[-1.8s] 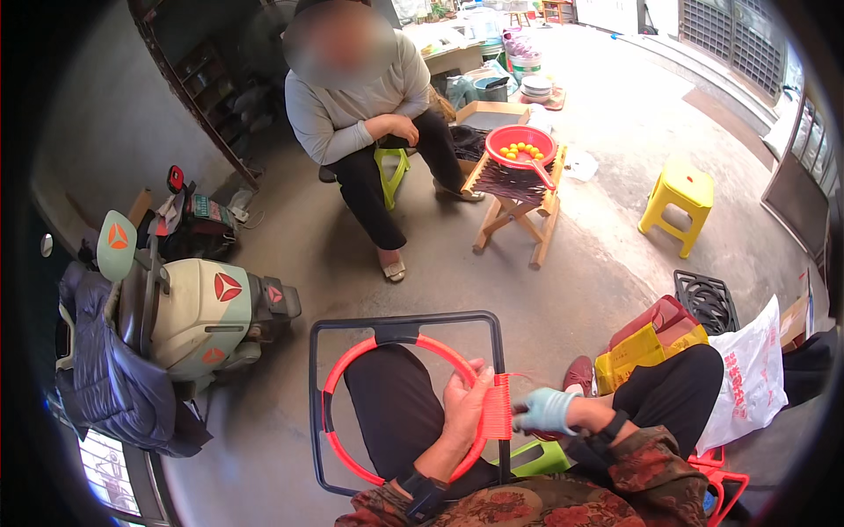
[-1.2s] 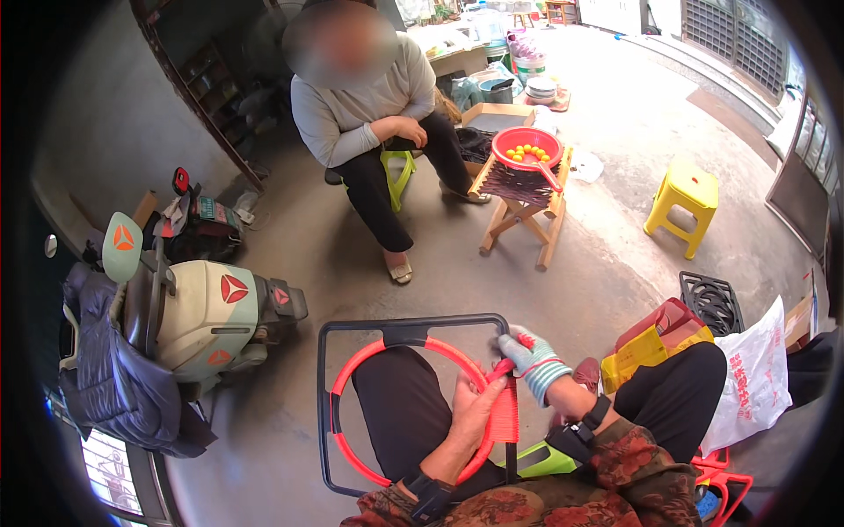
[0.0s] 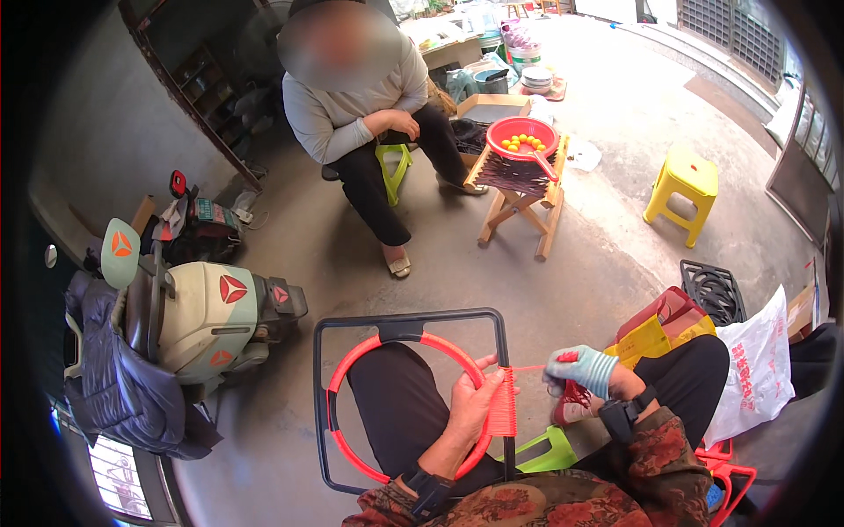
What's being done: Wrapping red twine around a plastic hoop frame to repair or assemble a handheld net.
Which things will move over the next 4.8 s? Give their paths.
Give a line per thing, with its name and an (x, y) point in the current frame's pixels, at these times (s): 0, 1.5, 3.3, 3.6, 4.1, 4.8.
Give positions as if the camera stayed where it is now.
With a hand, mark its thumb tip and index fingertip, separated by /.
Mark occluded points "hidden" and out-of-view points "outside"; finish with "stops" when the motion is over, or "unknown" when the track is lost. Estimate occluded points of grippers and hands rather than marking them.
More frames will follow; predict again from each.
bundle of red twine: (564, 382) (506, 338) (603, 338) (539, 366) (547, 389) (554, 392)
left hand: (500, 370)/(501, 366) (503, 369)/(502, 353) (502, 366)/(502, 361) (499, 366)/(501, 368) (506, 375)/(507, 376) (516, 377)/(520, 375)
right hand: (547, 370)/(547, 379) (509, 320)/(505, 284) (595, 314)/(593, 329) (515, 356)/(520, 367) (526, 375)/(528, 385) (553, 346)/(551, 371)

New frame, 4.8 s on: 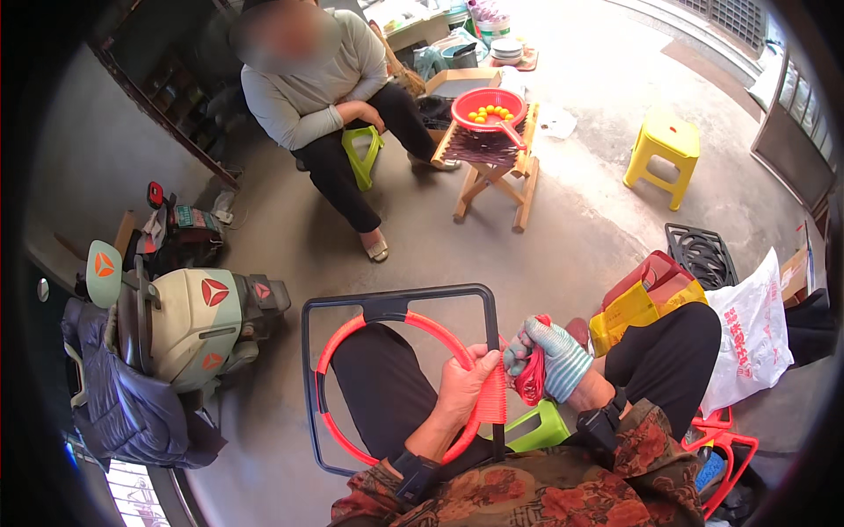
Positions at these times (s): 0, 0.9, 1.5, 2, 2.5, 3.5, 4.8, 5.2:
black frame with red hoop: (402, 379) (405, 382) (398, 383) (403, 386) (397, 384) (401, 376) (537, 353) (494, 352)
bundle of red twine: (534, 365) (559, 359) (522, 394) (490, 328) (655, 280) (534, 336) (640, 332) (636, 335)
left hand: (495, 352)/(500, 349) (491, 352)/(491, 353) (464, 344)/(463, 337) (482, 353)/(474, 338) (472, 345)/(477, 349) (480, 345)/(482, 348) (582, 424)/(587, 343) (507, 393)/(504, 319)
right hand: (529, 317)/(529, 343) (549, 302)/(539, 318) (500, 406)/(497, 402) (474, 329)/(483, 299) (656, 240)/(654, 243) (525, 298)/(525, 319) (646, 294)/(626, 297) (635, 299)/(620, 304)

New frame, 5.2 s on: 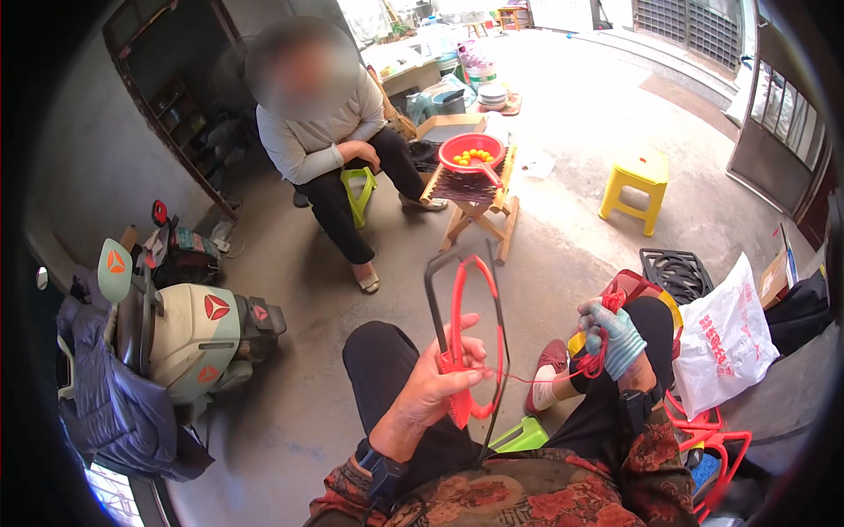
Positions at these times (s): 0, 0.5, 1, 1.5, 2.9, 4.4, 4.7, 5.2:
black frame with red hoop: (468, 345) (470, 363) (509, 344) (523, 354) (506, 345) (501, 332) (501, 332) (505, 347)
bundle of red twine: (600, 336) (614, 351) (627, 346) (623, 370) (589, 358) (520, 407) (398, 410) (487, 347)
left hand: (480, 377)/(477, 321) (492, 413)/(476, 369) (518, 408)/(506, 352) (530, 394)/(528, 387) (466, 359)/(495, 360) (514, 439)/(532, 413) (376, 427)/(393, 411) (470, 354)/(474, 344)
right hand: (595, 303)/(584, 311) (603, 331)/(594, 336) (626, 323)/(606, 329) (612, 356)/(603, 355) (595, 315)/(572, 319) (496, 425)/(486, 375) (613, 434)/(513, 418) (510, 357)/(504, 324)

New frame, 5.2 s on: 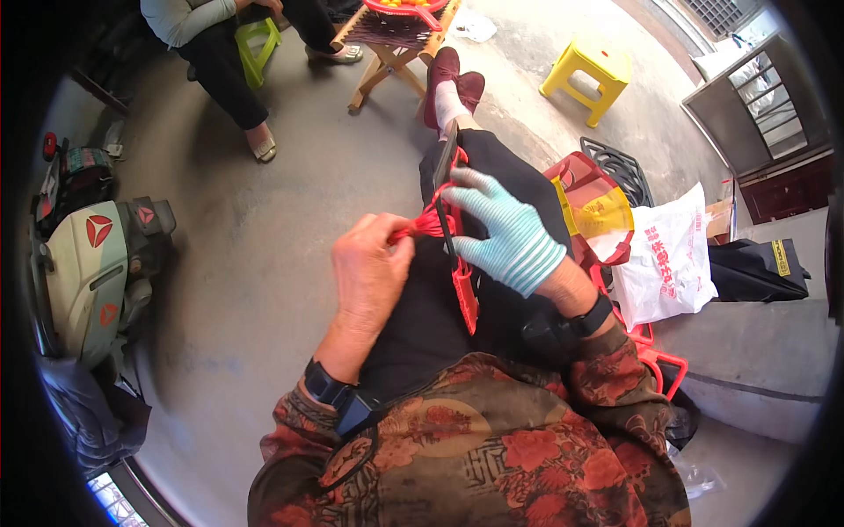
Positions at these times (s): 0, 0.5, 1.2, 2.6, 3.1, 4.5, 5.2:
bundle of red twine: (422, 227) (568, 277) (510, 353) (569, 258) (448, 244) (400, 295) (312, 216)
left hand: (398, 236)/(404, 223) (416, 290)/(439, 302) (408, 313)/(429, 322) (389, 345)/(403, 364) (399, 249)/(397, 222) (418, 292)/(410, 261) (323, 230)/(318, 198)
right hand: (455, 243)/(448, 196) (602, 241)/(570, 249) (478, 370)/(467, 355) (611, 189)/(600, 215) (431, 220)/(441, 185) (515, 389)/(502, 380) (566, 163)/(559, 131)

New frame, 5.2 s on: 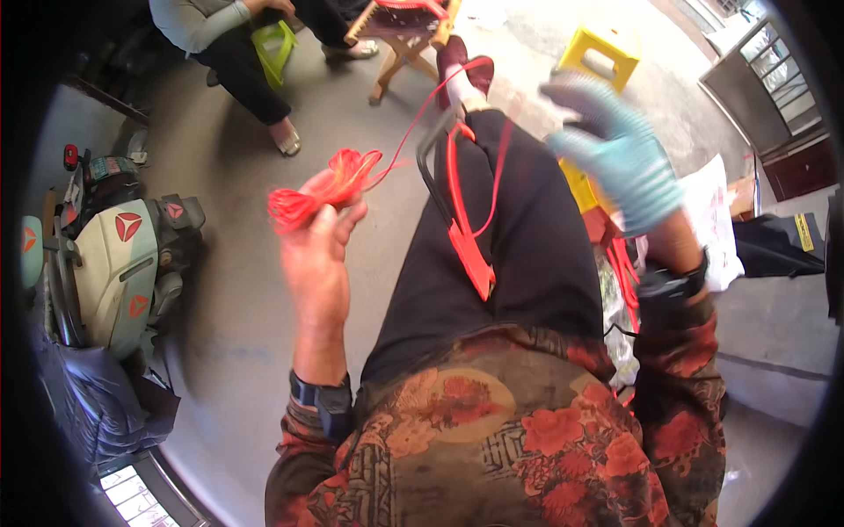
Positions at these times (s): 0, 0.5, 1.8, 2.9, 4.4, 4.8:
bundle of red twine: (323, 191) (430, 200) (425, 171) (604, 347) (466, 252) (466, 218)
left hand: (334, 201)/(328, 175) (425, 226)/(423, 205) (437, 174)/(441, 173) (372, 227)/(450, 255) (301, 307)/(326, 317) (300, 292)/(320, 303)
right hand: (554, 119)/(546, 92) (478, 180)/(472, 173) (515, 260)/(520, 253) (643, 326)/(594, 329) (445, 266)/(456, 225) (445, 230)/(456, 189)

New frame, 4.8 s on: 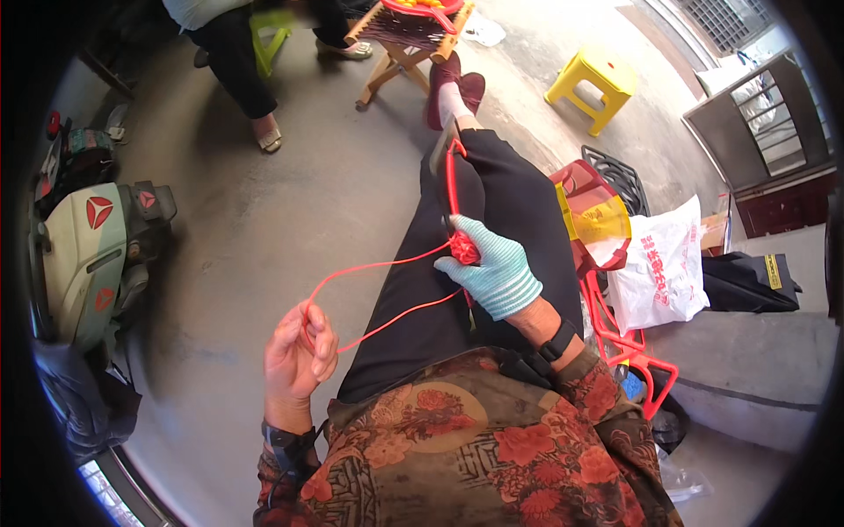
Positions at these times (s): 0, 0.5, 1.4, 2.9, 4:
bundle of red twine: (463, 249) (537, 255) (259, 411) (452, 207) (466, 258)
left hand: (291, 314)/(312, 327) (288, 395)/(321, 400) (195, 391)/(231, 403) (438, 233)/(435, 198) (362, 369)/(374, 381)
right hand: (441, 258)/(456, 219) (529, 215)/(518, 221) (432, 267)/(427, 207) (469, 205)/(467, 193) (446, 272)/(471, 248)

